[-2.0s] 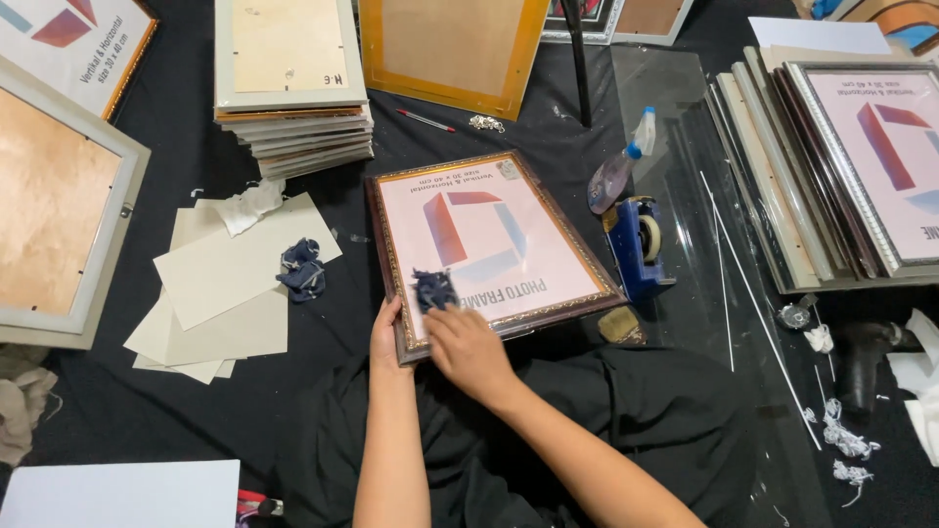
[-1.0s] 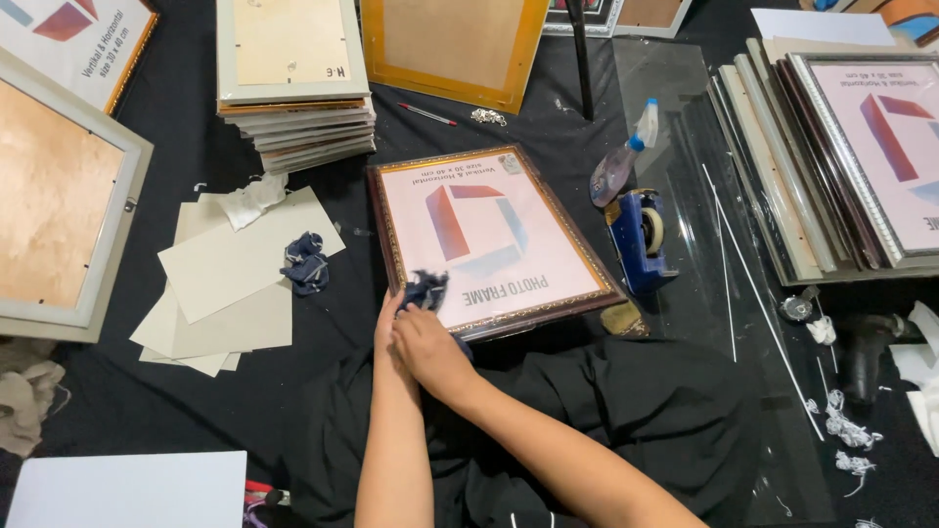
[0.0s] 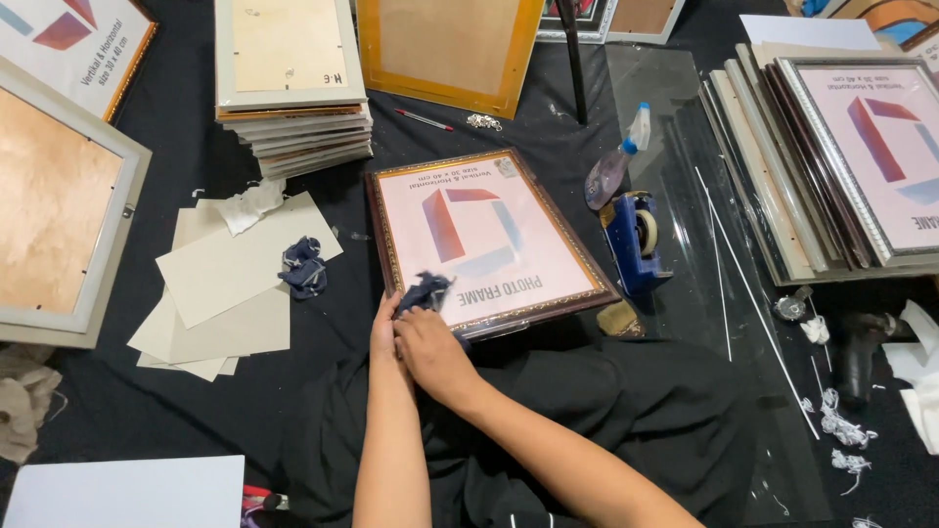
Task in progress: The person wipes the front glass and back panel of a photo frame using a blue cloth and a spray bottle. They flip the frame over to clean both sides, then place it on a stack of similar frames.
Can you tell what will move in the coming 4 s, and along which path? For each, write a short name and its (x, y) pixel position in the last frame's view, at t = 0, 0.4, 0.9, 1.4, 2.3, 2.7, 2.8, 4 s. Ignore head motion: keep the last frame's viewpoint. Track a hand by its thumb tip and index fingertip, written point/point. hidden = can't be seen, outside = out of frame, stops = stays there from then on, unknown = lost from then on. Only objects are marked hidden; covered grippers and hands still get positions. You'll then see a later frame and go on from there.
brown and gold photo frame: (486, 239) (482, 245) (476, 245) (500, 246) (426, 249) (470, 253) (493, 244) (497, 246)
dark blue cloth: (425, 293) (524, 280) (589, 273) (617, 284) (558, 293) (585, 277) (594, 278) (528, 256)
left hand: (403, 294)/(396, 281) (400, 290)/(392, 274) (393, 292)/(389, 275) (359, 276)/(399, 254) (412, 321)/(407, 306) (406, 312)/(412, 301) (411, 296)/(418, 286) (384, 282)/(390, 273)
right hand: (394, 336)/(396, 322) (513, 331)/(508, 302) (581, 316)/(571, 286) (600, 315)/(584, 298) (588, 264)/(567, 270) (582, 237)/(580, 244) (599, 241)/(602, 245) (502, 282)/(505, 269)

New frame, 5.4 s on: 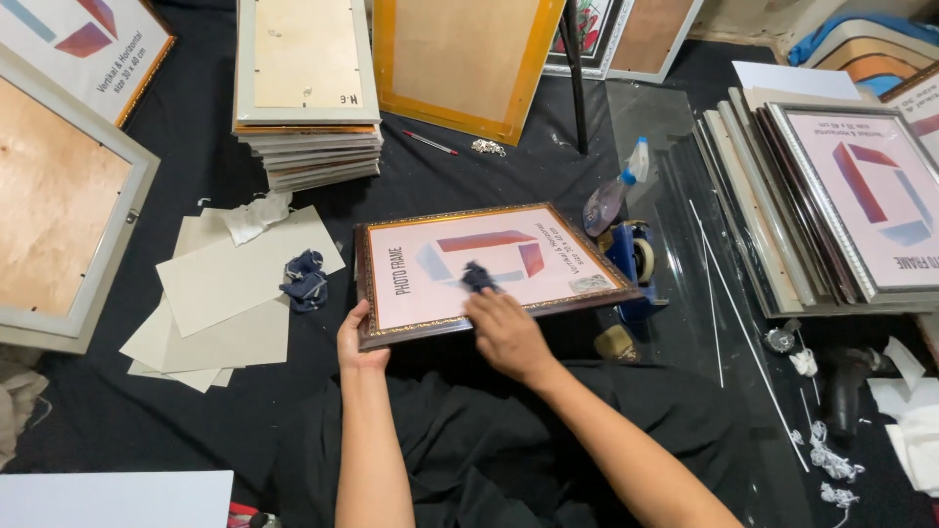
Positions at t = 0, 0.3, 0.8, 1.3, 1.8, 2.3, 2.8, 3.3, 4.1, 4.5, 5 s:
brown and gold photo frame: (484, 270) (480, 270) (477, 268) (481, 273) (485, 269) (482, 274) (483, 275) (481, 274) (477, 274) (519, 253) (515, 254)
dark blue cloth: (478, 279) (471, 284) (458, 292) (580, 276) (366, 313) (571, 281) (468, 297) (586, 285) (605, 311) (614, 310) (552, 325)
left hand: (368, 299)/(374, 291) (369, 295)/(375, 287) (374, 298)/(381, 289) (372, 300)/(374, 291) (367, 306)/(373, 304) (365, 302)/(369, 297) (365, 305)/(367, 300) (313, 328)/(359, 297) (508, 292)/(497, 288) (512, 270)/(509, 266) (455, 270)/(464, 273)
right hand: (475, 330)/(462, 304) (616, 302)/(612, 287) (440, 332)/(435, 305) (582, 300)/(579, 285) (369, 346)/(357, 323) (573, 317)/(572, 289) (482, 347)/(471, 303) (598, 312)/(589, 294) (611, 344)/(610, 318) (617, 334)/(615, 315) (563, 339)/(541, 333)

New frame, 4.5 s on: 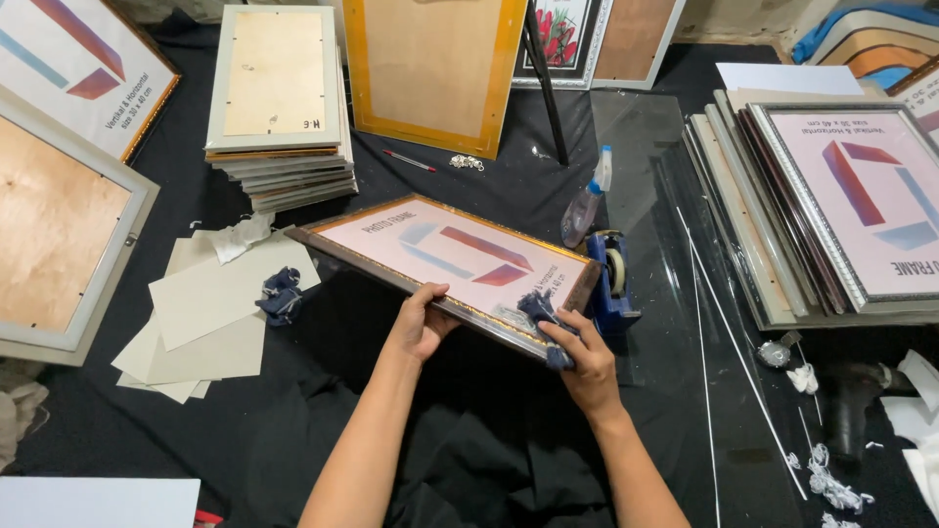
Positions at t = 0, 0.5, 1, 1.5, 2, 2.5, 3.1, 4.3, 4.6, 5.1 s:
brown and gold photo frame: (452, 265) (453, 267) (432, 275) (419, 274) (405, 275) (407, 275) (416, 275) (410, 278) stops
dark blue cloth: (544, 321) (476, 336) (394, 356) (386, 340) (530, 292) (495, 300) (411, 354) (549, 289) (391, 349) (579, 288)
left hand: (447, 283)/(451, 278) (402, 284)/(415, 286) (371, 316)/(387, 312) (354, 314)/(382, 309) (350, 311)/(382, 304) (348, 312)/(383, 306) (351, 322)/(381, 315) (354, 318)/(383, 312) (355, 324)/(391, 318) (349, 317)/(380, 311)
right hand: (549, 345)/(542, 326) (489, 350)/(463, 345) (422, 395)/(386, 361) (365, 375)/(382, 349) (518, 303)/(529, 295) (501, 319)/(499, 306) (399, 399)/(399, 367) (543, 296)/(558, 280) (384, 392)/(380, 366) (569, 288)/(577, 279)

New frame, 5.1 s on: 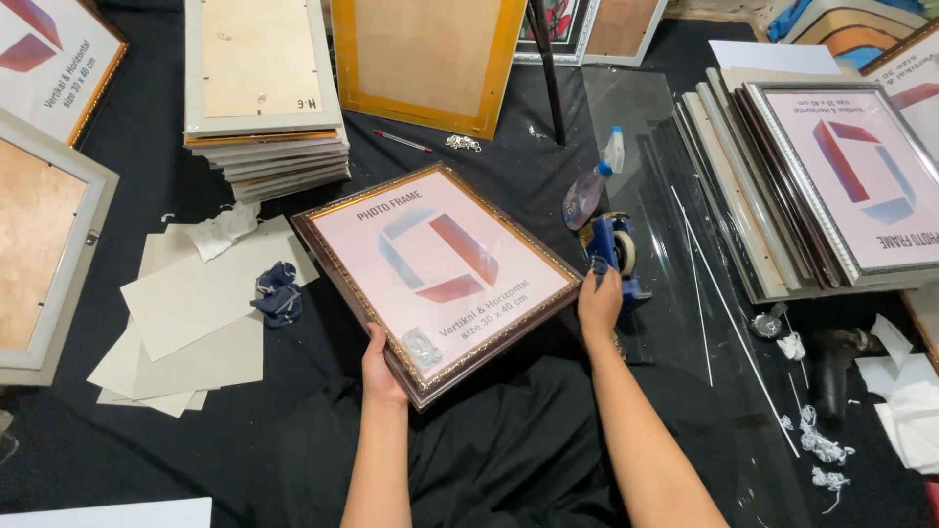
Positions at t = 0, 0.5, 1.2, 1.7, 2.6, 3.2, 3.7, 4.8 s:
brown and gold photo frame: (434, 268) (455, 286) (481, 293) (466, 272) (471, 286) (472, 281) (467, 278) (459, 281)
dark blue cloth: (600, 271) (599, 321) (587, 312) (565, 322) (560, 335) (535, 341) (477, 311) (418, 329)
left hand: (378, 314)/(406, 306) (377, 323)/(401, 312) (360, 307)/(401, 294) (352, 330)/(399, 287) (376, 314)/(392, 299) (342, 314)/(360, 296) (346, 313)/(359, 301) (333, 318)/(330, 305)
right hand: (591, 272)/(597, 263) (597, 272)/(591, 289) (569, 312)/(563, 315) (541, 309)/(538, 315) (559, 281)/(554, 290) (536, 294)/(535, 307) (455, 330)/(464, 314) (416, 359)/(402, 343)

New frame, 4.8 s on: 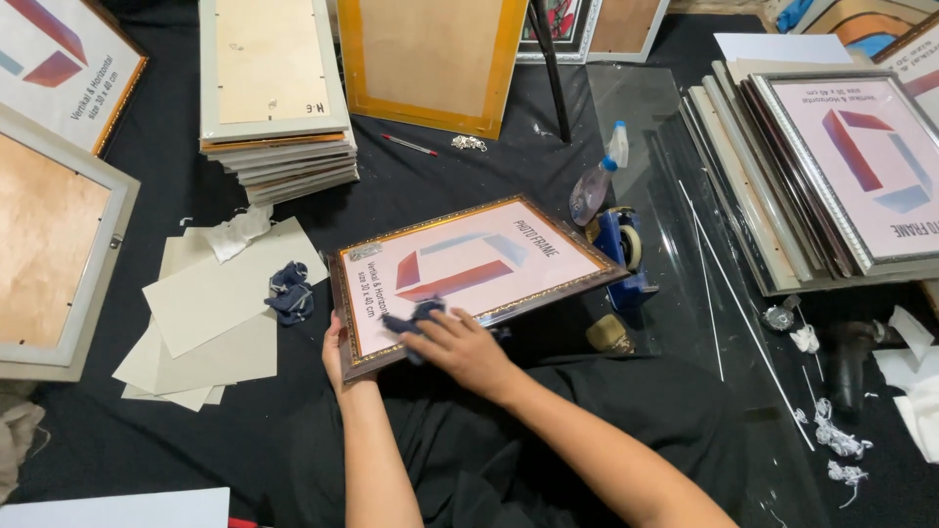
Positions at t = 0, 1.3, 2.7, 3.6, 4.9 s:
brown and gold photo frame: (462, 277) (472, 269) (444, 270) stops
dark blue cloth: (420, 323) (511, 275) (500, 282) (564, 252) (486, 286)
left hand: (339, 314)/(337, 303) (350, 304)/(341, 296) (400, 331)/(407, 307) (406, 334)/(412, 313) (406, 338)/(409, 313)
right hand: (418, 352)/(403, 336) (517, 299)/(502, 286) (477, 306)/(486, 287) (545, 251)/(562, 243) (495, 308)/(478, 291)

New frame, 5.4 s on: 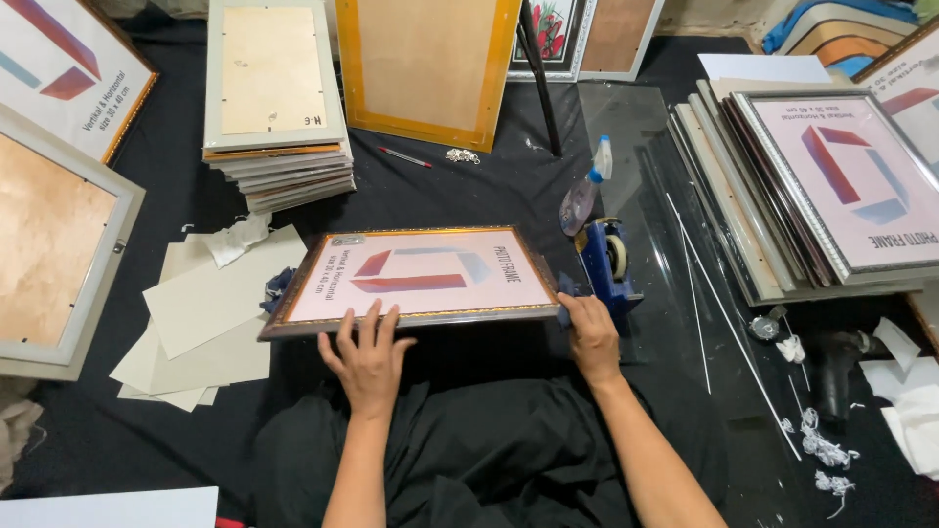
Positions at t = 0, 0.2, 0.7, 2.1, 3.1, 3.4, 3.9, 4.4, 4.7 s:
brown and gold photo frame: (415, 277) (392, 287) (384, 286) (390, 280) (403, 284) (426, 277) (449, 240) (466, 222) (447, 222)
dark blue cloth: (566, 309) (536, 325) (515, 299) (492, 295) (519, 312) (551, 294) (607, 218) (375, 185) (496, 182)
left hand: (409, 336)/(394, 310) (459, 346)/(447, 315) (451, 338)/(460, 333) (443, 336)/(437, 314) (386, 346)/(362, 310) (322, 314)/(300, 298) (350, 236)/(319, 223) (328, 221)/(308, 196) (338, 208)/(314, 190)
right hand: (576, 311)/(558, 295) (547, 342)/(529, 323) (519, 301)/(507, 296) (495, 309)/(486, 295) (536, 349)/(515, 313) (579, 311)/(547, 289) (586, 226)/(609, 207) (339, 202)/(316, 178) (479, 196)/(480, 175)

